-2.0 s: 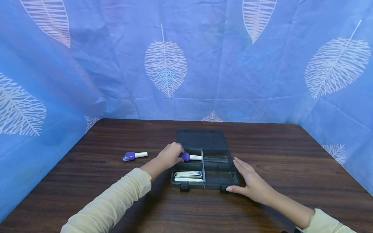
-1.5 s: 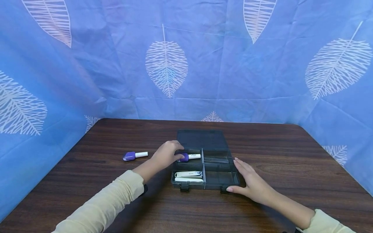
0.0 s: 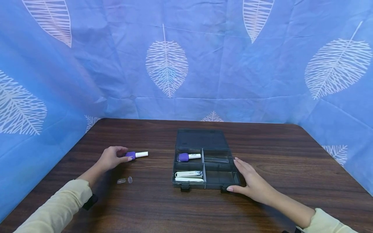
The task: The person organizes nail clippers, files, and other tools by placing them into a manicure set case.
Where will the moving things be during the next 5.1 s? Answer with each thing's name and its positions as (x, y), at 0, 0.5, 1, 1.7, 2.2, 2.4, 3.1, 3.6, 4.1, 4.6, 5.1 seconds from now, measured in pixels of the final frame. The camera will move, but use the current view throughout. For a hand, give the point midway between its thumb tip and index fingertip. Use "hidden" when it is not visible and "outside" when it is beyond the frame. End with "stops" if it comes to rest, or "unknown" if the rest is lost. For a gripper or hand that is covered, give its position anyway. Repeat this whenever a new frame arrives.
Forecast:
purple nail polish bottle with white cap: (136, 155) (136, 154) (136, 155) (140, 154) (145, 151) (150, 150) (169, 149) (184, 152) (190, 156) (188, 162) (188, 163)
left hand: (133, 154) (132, 157) (132, 157) (136, 154) (141, 150) (146, 149) (164, 149) (181, 150) (188, 154) (189, 156) (184, 151)

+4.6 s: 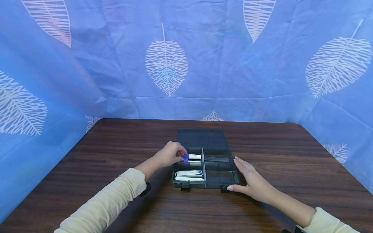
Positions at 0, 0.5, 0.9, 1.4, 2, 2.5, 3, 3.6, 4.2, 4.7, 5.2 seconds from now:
clear artificial nail tip: (122, 181) (122, 181) (122, 181) (122, 181) (122, 181) (121, 180) (121, 181) (130, 176) (149, 175) (169, 173) (185, 173)
left hand: (189, 157) (184, 151) (173, 152) (152, 160) (132, 172) (127, 181) (125, 183) (133, 177) (151, 177) (171, 175) (188, 174)

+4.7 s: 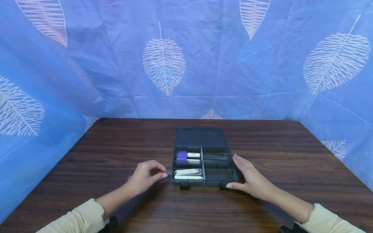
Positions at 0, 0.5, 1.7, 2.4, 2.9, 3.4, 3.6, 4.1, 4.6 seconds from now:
clear artificial nail tip: (168, 172) (184, 171) (221, 171) (221, 175) stops
left hand: (170, 174) (187, 172) (225, 172) (226, 178) (219, 162) (200, 162) (192, 163) (167, 169) (146, 171)

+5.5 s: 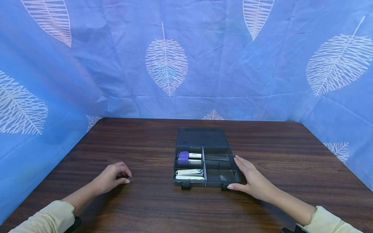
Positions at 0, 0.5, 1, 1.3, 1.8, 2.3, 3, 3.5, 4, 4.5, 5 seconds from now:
clear artificial nail tip: (131, 179) (132, 178) (133, 178) (133, 178) (133, 178) (143, 177) (161, 173) (182, 172) (208, 173) (218, 175) hidden
left hand: (135, 181) (134, 180) (136, 181) (135, 180) (136, 179) (146, 179) (164, 174) (185, 174) (210, 174) (220, 175) unknown

